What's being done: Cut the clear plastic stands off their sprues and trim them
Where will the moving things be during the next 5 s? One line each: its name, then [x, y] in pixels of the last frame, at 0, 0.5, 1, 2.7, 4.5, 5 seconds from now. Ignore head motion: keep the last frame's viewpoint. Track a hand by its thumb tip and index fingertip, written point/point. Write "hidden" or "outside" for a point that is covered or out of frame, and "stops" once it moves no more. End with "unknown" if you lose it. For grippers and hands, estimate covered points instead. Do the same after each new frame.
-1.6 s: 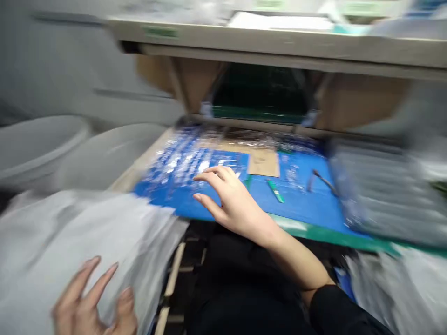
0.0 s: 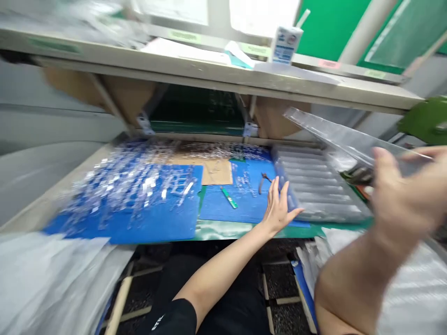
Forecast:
grey-handled cutting pliers: [265, 181] [265, 181] [265, 181] [265, 181] [270, 189] [256, 158]
green utility knife: [229, 198] [229, 198] hidden [225, 191] [260, 174] [260, 174]

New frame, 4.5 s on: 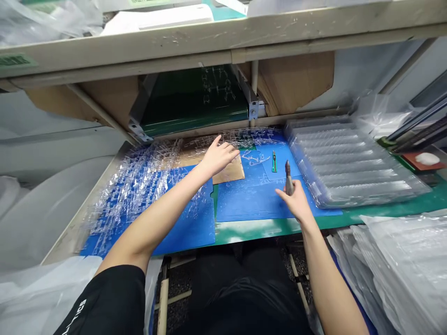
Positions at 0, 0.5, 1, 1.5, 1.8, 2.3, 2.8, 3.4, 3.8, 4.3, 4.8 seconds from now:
grey-handled cutting pliers: [288, 179] [267, 145] [304, 146] [300, 185] [282, 226] [253, 237] [252, 235] [250, 227] [265, 252] [271, 234] [257, 233]
clear plastic sprue: [255, 160] [258, 168] [262, 182] [268, 223] [242, 203] [250, 209] [252, 209] [253, 207] [260, 211] [269, 203] [261, 209]
clear plastic stand: hidden hidden hidden [256, 213] [232, 210] [240, 215] [241, 215] [241, 222] [224, 203] stops
clear plastic stand: hidden hidden hidden [293, 222] [254, 194] [268, 203] [268, 204] [268, 208] [273, 208] [255, 196] [246, 209]
left hand: [229, 158]/[236, 157] [244, 194]/[245, 182] [240, 181]/[235, 171] [259, 221]/[253, 226] [236, 204]/[231, 216] [238, 208]/[236, 220] [241, 207]/[238, 220] [244, 204]/[239, 219] [261, 205]/[259, 198] [262, 196]/[254, 200] [248, 206]/[243, 213]
right hand: [277, 188]/[283, 184] [256, 147]/[260, 144] [279, 166]/[289, 159] [285, 205]/[288, 195] [273, 240]/[274, 239] [249, 252]/[251, 255] [247, 247]/[250, 253] [245, 236]/[253, 243] [263, 264]/[272, 273] [267, 245]/[270, 254] [252, 243]/[255, 250]

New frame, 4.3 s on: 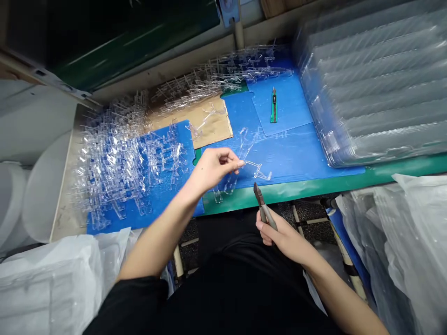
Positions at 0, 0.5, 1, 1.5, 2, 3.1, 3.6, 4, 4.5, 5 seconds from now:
grey-handled cutting pliers: [263, 205] [246, 206] [242, 207] [243, 207] [246, 197] [282, 136] [294, 116] [295, 125] stops
green utility knife: [274, 106] [274, 106] [274, 106] [274, 106] [274, 106] [274, 106] [274, 106] [282, 119] [293, 135] [284, 129]
clear plastic sprue: [258, 170] [248, 178] [241, 180] [245, 182] [252, 175] hidden hidden hidden hidden hidden
clear plastic stand: [239, 161] [227, 180] [221, 183] [224, 184] [234, 188] [230, 179] [230, 179] [226, 162] [133, 172] [153, 186]
left hand: [248, 161]/[238, 167] [228, 177]/[225, 183] [222, 179]/[221, 186] [225, 181]/[223, 186] [242, 175]/[234, 182] [148, 148]/[152, 145] [152, 150]/[142, 149] [236, 162]/[224, 166] [123, 147]/[140, 168] [151, 192]/[161, 181]
right hand: [255, 220]/[260, 226] [235, 220]/[241, 224] [231, 223]/[237, 228] [231, 223]/[238, 227] [239, 212]/[249, 216] unknown

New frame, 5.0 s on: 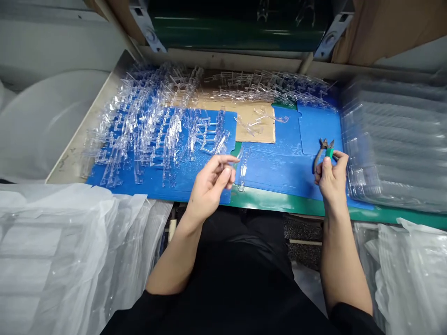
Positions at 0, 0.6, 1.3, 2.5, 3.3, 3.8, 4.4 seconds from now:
green utility knife: [330, 154] [282, 213] [285, 202] [282, 220] [288, 217] [294, 211] [301, 222]
clear plastic stand: [230, 165] [250, 202] [258, 208] [261, 217] [264, 216] [253, 196] [255, 206]
left hand: [233, 170]/[239, 162] [259, 207]/[256, 201] [266, 213]/[263, 209] [263, 218]/[267, 226] [268, 217]/[267, 227] [245, 180]/[236, 161] [267, 208]/[265, 206]
right hand: [323, 157]/[325, 153] [280, 216]/[274, 213] [284, 206]/[275, 208] [284, 229]/[268, 206] [289, 224]/[274, 201] [269, 212]/[271, 199] [279, 222]/[281, 202]

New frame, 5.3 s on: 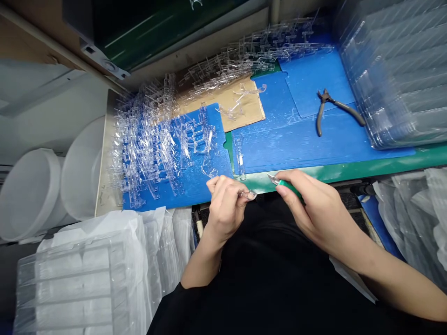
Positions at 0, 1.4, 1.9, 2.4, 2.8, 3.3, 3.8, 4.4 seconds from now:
green utility knife: [285, 185] hidden hidden [368, 183] [273, 205] [281, 193] [261, 208] [272, 197]
clear plastic stand: [240, 156] hidden [240, 154] [241, 162] [225, 205] [232, 208] [238, 210] [250, 220]
left hand: [249, 193]/[249, 197] [325, 225]/[355, 226] [244, 156]/[234, 158] [247, 166]/[248, 158] [237, 205]/[242, 202] [242, 210]/[247, 209] [245, 220]/[252, 220] [256, 225]/[260, 225]

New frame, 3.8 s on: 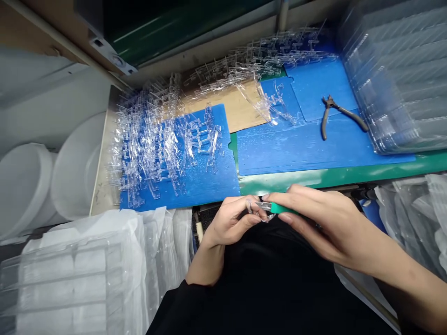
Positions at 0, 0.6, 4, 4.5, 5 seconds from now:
grey-handled cutting pliers: [336, 112] [336, 112] [324, 124] [334, 130] [298, 184]
green utility knife: [278, 208] [288, 198] [292, 85] stops
clear plastic stand: [257, 208] [268, 220] hidden hidden hidden
clear plastic sprue with two stands: [267, 100] [267, 100] [267, 100] [286, 100] [278, 124]
left hand: [260, 220]/[265, 221] [271, 226]/[273, 226] [172, 160]/[183, 149] [270, 94]/[268, 106] [255, 130]/[251, 138]
right hand: [283, 216]/[264, 202] [289, 204]/[270, 195] [314, 94]/[324, 78] [331, 143]/[341, 130] [294, 198]/[291, 197]

